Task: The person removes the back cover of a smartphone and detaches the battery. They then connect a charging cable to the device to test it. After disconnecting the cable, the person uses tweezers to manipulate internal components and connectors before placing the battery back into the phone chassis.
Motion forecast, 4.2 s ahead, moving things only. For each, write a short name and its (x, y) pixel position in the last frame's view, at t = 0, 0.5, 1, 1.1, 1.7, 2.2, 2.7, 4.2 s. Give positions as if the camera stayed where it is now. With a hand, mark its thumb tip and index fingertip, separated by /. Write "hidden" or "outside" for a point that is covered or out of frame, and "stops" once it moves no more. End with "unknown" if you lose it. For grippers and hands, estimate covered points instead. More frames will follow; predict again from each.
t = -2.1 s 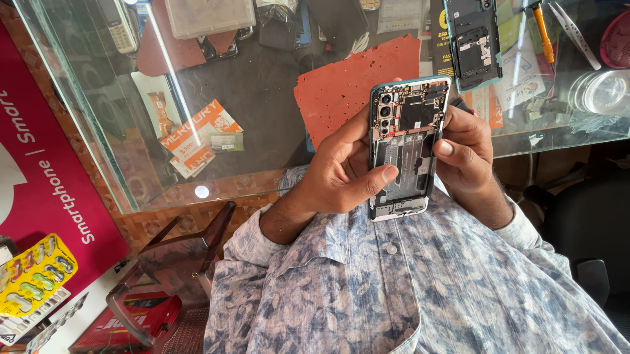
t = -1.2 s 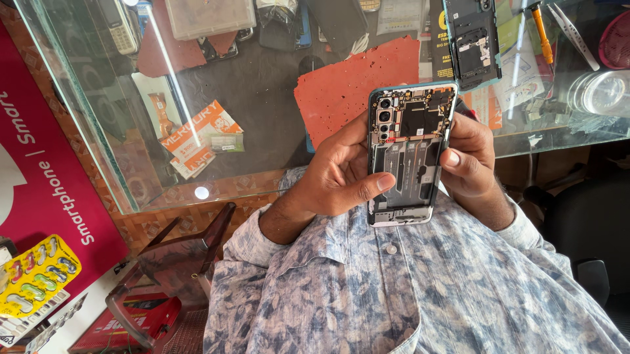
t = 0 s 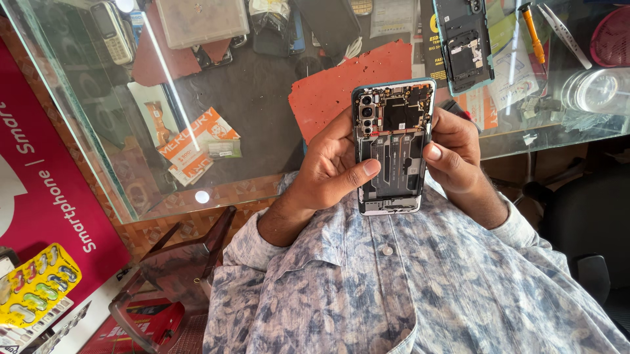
opened smartphone with exposed circuit board: (391, 147) (391, 145) (388, 144) (385, 143) (340, 118) (332, 113) (318, 110) (346, 120)
metal tweezers: (566, 36) (566, 36) (566, 36) (566, 36) (565, 31) (548, 51) (531, 71) (406, 140)
left hand: (374, 165)/(378, 102) (374, 164)/(378, 102) (374, 158)/(377, 97) (372, 153)/(374, 92) (360, 124)/(339, 70) (352, 131)/(323, 68) (337, 124)/(309, 69) (363, 134)/(343, 88)
right hand: (431, 148)/(406, 127) (430, 147)/(405, 124) (423, 149)/(404, 129) (418, 147)/(404, 135) (564, 55)/(570, 32) (566, 44)/(569, 30) (555, 59)/(553, 41) (385, 120)/(393, 120)

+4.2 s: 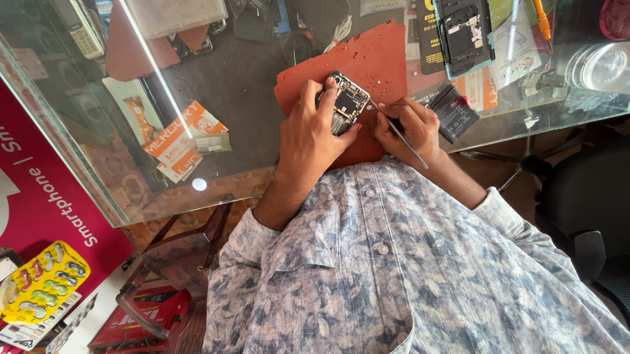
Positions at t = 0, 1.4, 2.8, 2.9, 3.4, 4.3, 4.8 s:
metal tweezers: (402, 137) (400, 130) (377, 112) (381, 113) (388, 118) (396, 128) (398, 126)
right hand: (379, 111)/(388, 112) (376, 107)/(383, 104) (353, 93)/(356, 85) (356, 94)/(360, 86) (360, 94)/(370, 93) (372, 104)/(381, 104) (370, 103)/(381, 104)

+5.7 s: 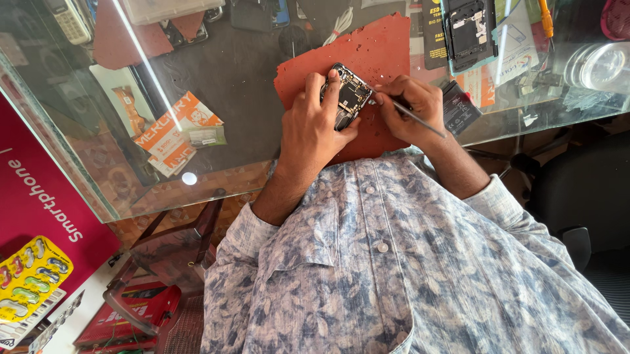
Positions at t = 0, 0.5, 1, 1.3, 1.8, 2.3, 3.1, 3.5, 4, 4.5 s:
metal tweezers: (412, 115) (406, 121) (407, 122) (402, 124) (398, 124) (405, 119) (401, 122) (406, 112) (397, 111) (394, 109)
right hand: (377, 94)/(385, 94) (373, 99)/(382, 96) (373, 98)/(381, 93) (372, 102)/(380, 90) (371, 102)/(379, 93) (372, 94)/(381, 94) (374, 99)/(381, 92) (371, 92)/(381, 91) (361, 87)/(371, 85) (360, 87)/(368, 82)

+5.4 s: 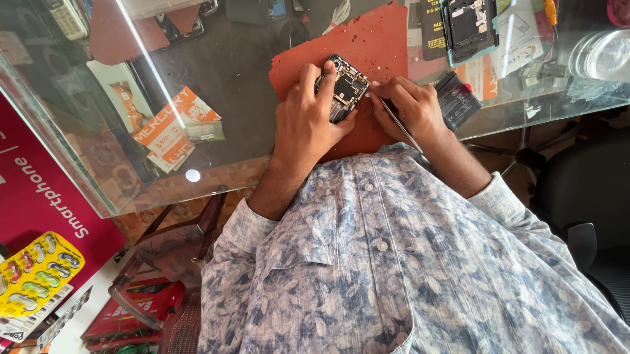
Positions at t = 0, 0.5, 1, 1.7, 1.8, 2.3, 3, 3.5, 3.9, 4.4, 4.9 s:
opened smartphone with exposed circuit board: (333, 99) (331, 100) (329, 99) (328, 99) (327, 99) (330, 97) (315, 107) (315, 107) (324, 102) (326, 96) (327, 96)
metal tweezers: (401, 125) (398, 124) (391, 114) (388, 108) (378, 98) (409, 122) (419, 115) (414, 114) (406, 116) stops
left hand: (353, 113)/(331, 62) (352, 113)/(331, 62) (352, 113)/(332, 63) (351, 112)/(331, 62) (352, 111)/(331, 61) (351, 112)/(331, 62) (352, 124)/(363, 112) (303, 76)/(255, 31) (340, 122)/(320, 69) stops
right hand: (373, 96)/(379, 93) (370, 94)/(377, 92) (359, 84)/(367, 82) (355, 80)/(362, 75) (348, 74)/(356, 69) (379, 96)/(387, 95) (384, 115)/(386, 115) (387, 94)/(396, 89) (381, 95)/(389, 91) (380, 93)/(388, 88) (379, 90)/(388, 90)

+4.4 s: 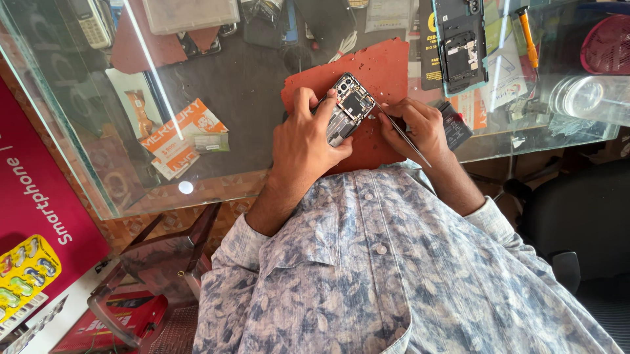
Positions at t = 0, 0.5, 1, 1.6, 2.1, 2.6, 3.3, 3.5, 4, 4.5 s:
metal tweezers: (406, 138) (407, 138) (402, 134) (396, 118) (389, 119) (398, 126) (409, 138) (407, 137) (406, 130) (400, 131)
right hand: (382, 117)/(389, 113) (381, 114)/(390, 115) (374, 110)/(381, 107) (363, 100)/(369, 92) (360, 97)/(364, 89) (369, 102)/(377, 100) (380, 113)/(388, 111) (378, 111)/(388, 112) (375, 106)/(384, 106) (371, 108)/(380, 102)

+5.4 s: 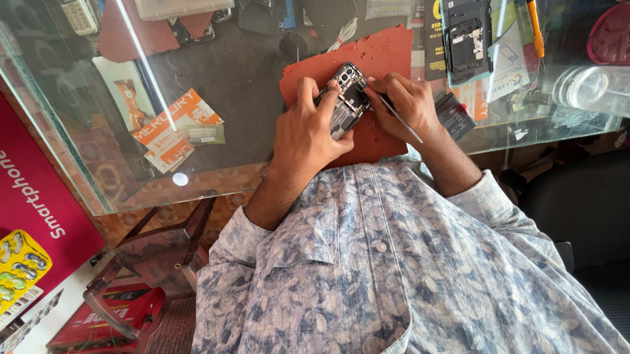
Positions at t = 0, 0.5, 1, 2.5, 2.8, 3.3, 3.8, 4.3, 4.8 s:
opened smartphone with exposed circuit board: (339, 105) (338, 105) (339, 106) (338, 105) (338, 106) (339, 105) (340, 105) (337, 106) (345, 91)
metal tweezers: (399, 117) (403, 108) (396, 113) (396, 118) (395, 119) (396, 119) (405, 128) (405, 102) (423, 118)
left hand: (348, 135)/(335, 84) (349, 134)/(335, 84) (350, 135)/(335, 84) (348, 134)/(335, 85) (349, 134)/(335, 84) (349, 134)/(336, 85) (349, 135)/(336, 85) (347, 133)/(334, 83) (362, 119)/(374, 100)
right hand: (367, 92)/(378, 91) (368, 88)/(377, 84) (365, 92)/(376, 86) (367, 90)/(375, 86) (367, 94)/(374, 86) (366, 89)/(377, 91) (376, 99)/(385, 100) (366, 77)/(377, 76) (385, 113)/(385, 110)

